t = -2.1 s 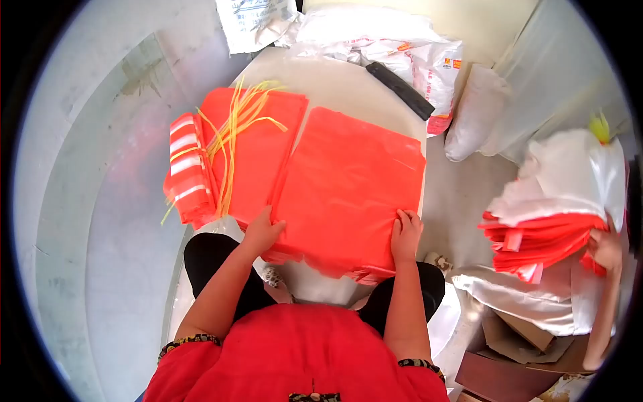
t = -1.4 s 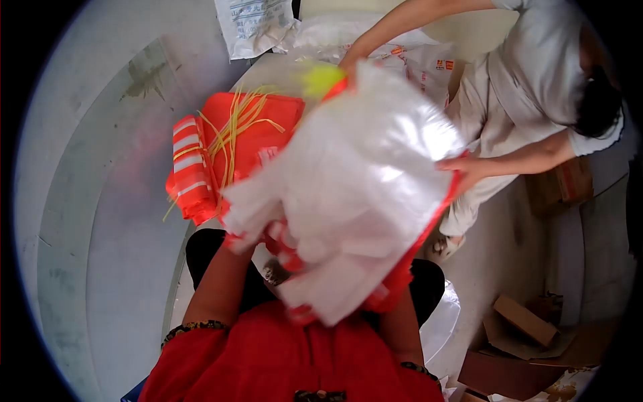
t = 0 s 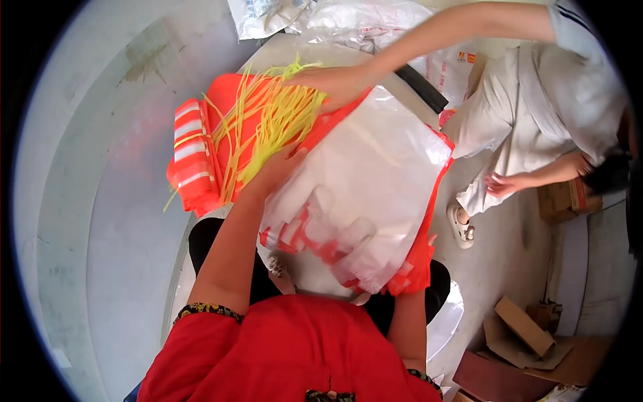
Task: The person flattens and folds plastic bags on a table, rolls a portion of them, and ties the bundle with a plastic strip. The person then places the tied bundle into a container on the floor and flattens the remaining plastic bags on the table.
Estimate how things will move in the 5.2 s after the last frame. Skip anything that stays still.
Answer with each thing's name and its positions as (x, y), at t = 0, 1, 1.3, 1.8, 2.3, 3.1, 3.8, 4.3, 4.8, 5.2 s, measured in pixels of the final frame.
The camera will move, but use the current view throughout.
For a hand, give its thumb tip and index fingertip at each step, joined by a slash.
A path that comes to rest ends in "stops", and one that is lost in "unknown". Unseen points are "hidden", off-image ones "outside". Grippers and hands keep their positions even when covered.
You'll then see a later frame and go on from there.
stack of white and red plastic bags: (357, 186) (366, 186) (381, 187) (368, 188) (361, 187) (367, 182) (369, 186) (370, 193) (362, 194) (374, 188)
left hand: (305, 150)/(301, 145) (319, 171)/(326, 177) (335, 197)/(328, 187) (300, 191)/(301, 192) (316, 164)/(301, 150) (313, 153)/(331, 164) (318, 157)/(337, 162) (308, 184)/(337, 198) (294, 184)/(318, 192) (316, 206)/(324, 198)
right hand: (414, 238)/(408, 227) (418, 233)/(411, 222) (423, 231)/(416, 221) (423, 234)/(415, 224) (428, 231)/(420, 221) (422, 232)/(413, 223) (418, 230)/(408, 220) (424, 247)/(412, 238) (357, 314)/(350, 315) (348, 232)/(339, 215)

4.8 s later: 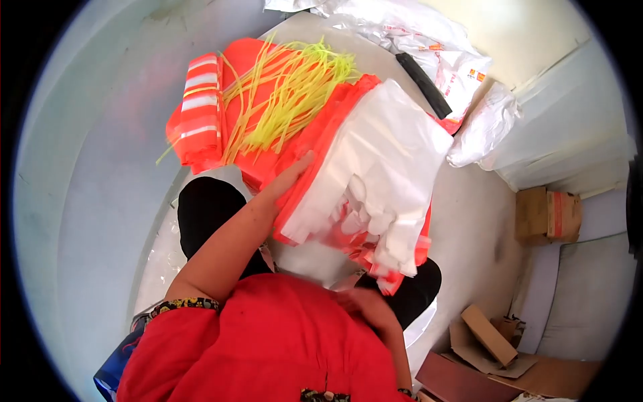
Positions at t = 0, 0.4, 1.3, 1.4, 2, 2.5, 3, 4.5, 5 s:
stack of white and red plastic bags: (367, 176) (370, 168) (359, 140) (359, 137) (363, 133) (368, 139) (374, 168) (379, 165) (353, 145)
left hand: (312, 151)/(331, 164) (331, 175)/(336, 171) (318, 145)/(312, 127) (319, 145)/(311, 125) (323, 142)/(313, 136) (327, 148)/(320, 141) (325, 153)/(325, 152) (341, 158)/(352, 174) (335, 168)/(341, 171)
right hand: (349, 294)/(340, 295) (368, 202)/(363, 184) (339, 156)/(343, 155) (345, 157)/(348, 155) (343, 158)/(348, 156) (341, 159)/(346, 158) (438, 209)/(444, 207) (443, 207)/(453, 200) (347, 152)/(337, 150)

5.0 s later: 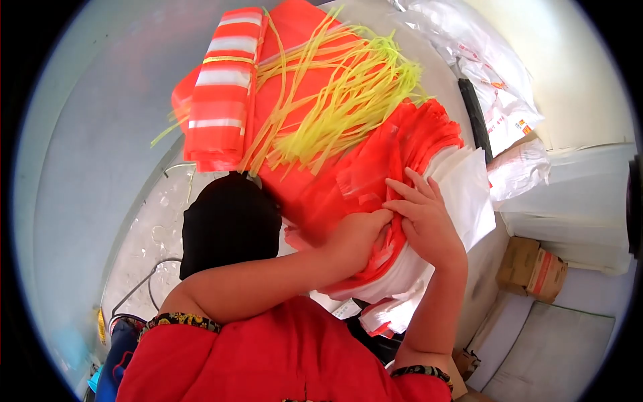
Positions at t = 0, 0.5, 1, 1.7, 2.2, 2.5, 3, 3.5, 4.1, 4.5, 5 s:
stack of white and red plastic bags: (414, 206) (423, 202) (424, 197) (423, 191) (423, 191) (424, 190) (418, 194) (410, 214) (416, 224) (410, 230) (419, 232)
left hand: (384, 224)/(387, 226) (391, 218)/(387, 222) (380, 190)/(380, 193) (379, 183)/(373, 174) (379, 182)/(382, 175) (397, 192)/(390, 186) (376, 217)/(366, 209) (340, 213)/(346, 209) (377, 242)/(385, 236) (301, 227)/(308, 216) (399, 195)/(375, 156)
right hand: (407, 216)/(395, 208) (406, 222)/(398, 213) (395, 217)/(399, 215) (417, 221)/(419, 220) (420, 220)/(424, 222) (428, 220)/(430, 223) (411, 217)/(413, 216) (468, 237)/(484, 222) (450, 251)/(459, 241) (452, 250)/(461, 241) (439, 270)/(451, 257)

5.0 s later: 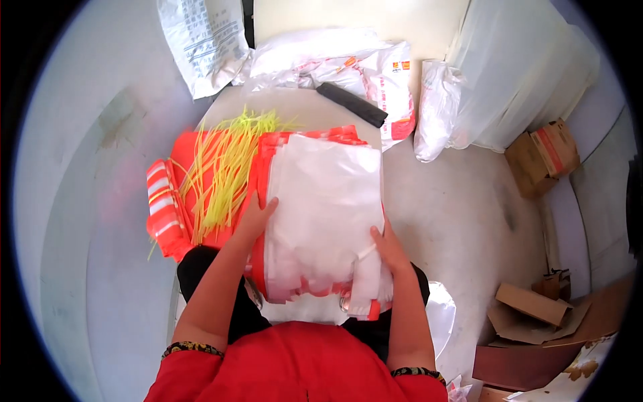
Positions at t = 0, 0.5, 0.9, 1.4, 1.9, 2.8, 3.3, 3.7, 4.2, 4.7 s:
stack of white and red plastic bags: (321, 213) (322, 209) (315, 196) (319, 186) (316, 193) (324, 196) (322, 197) stops
left hand: (275, 200)/(255, 191) (282, 192)/(257, 169) (295, 157)/(284, 147) (296, 154)/(287, 125) (315, 158)/(315, 140) (316, 159)/(313, 140) stops
right hand: (371, 228)/(384, 210) (374, 201)/(382, 188) (352, 169)/(364, 154) (327, 175)/(328, 152) (319, 161)/(323, 147) (331, 154)/(340, 143) (339, 151)/(347, 142) (346, 152)/(357, 145) (354, 154)/(364, 147) (373, 175)/(375, 167)

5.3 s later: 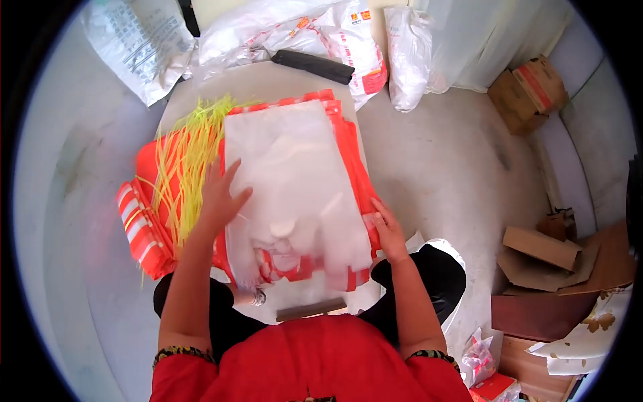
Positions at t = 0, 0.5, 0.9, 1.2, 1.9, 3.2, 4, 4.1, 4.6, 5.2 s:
stack of white and red plastic bags: (293, 186) (289, 200) (291, 200) (292, 198) (304, 190) (295, 190) stops
left hand: (247, 191)/(237, 161) (252, 244)/(242, 215) (254, 243)/(242, 215) (298, 266)/(314, 241) (334, 250)/(347, 225) (293, 209)/(302, 207) (293, 207)/(303, 207) (294, 206)/(304, 206) (286, 198)/(302, 200) (295, 209)/(298, 209)
right hand: (375, 214)/(374, 201) (365, 235)/(369, 233) (370, 221)/(371, 208) (364, 226)/(364, 211) (368, 223)/(364, 211) (319, 273)/(324, 268) (355, 220)/(359, 199) (352, 227)/(357, 205) (303, 243)/(305, 207) (333, 213)/(328, 206)

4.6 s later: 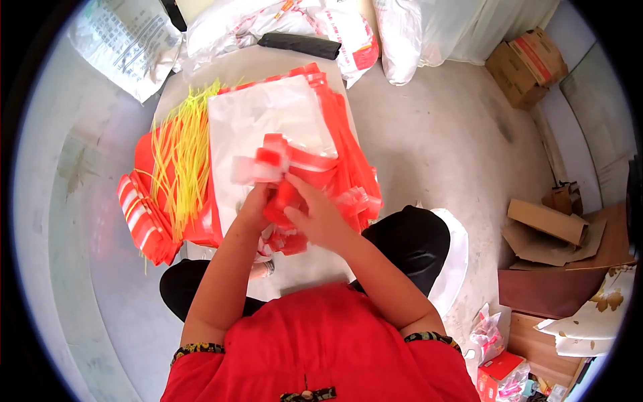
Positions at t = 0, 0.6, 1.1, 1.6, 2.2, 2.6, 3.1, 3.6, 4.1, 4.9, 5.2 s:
left hand: (273, 170)/(290, 171) (283, 179)/(287, 180) (282, 175)/(287, 177) (282, 176)/(286, 176) (277, 177)/(288, 178) (281, 185)/(290, 183) (280, 170)/(285, 170) stops
right hand: (289, 210)/(290, 175) (318, 179)/(314, 173) (356, 194)/(352, 185) (350, 185)/(350, 169) (296, 209)/(301, 176) (273, 205)/(283, 165) (334, 204)/(340, 182) (330, 219)/(338, 192) (325, 212)/(327, 193) (295, 186)/(296, 164) (348, 190)/(349, 185)

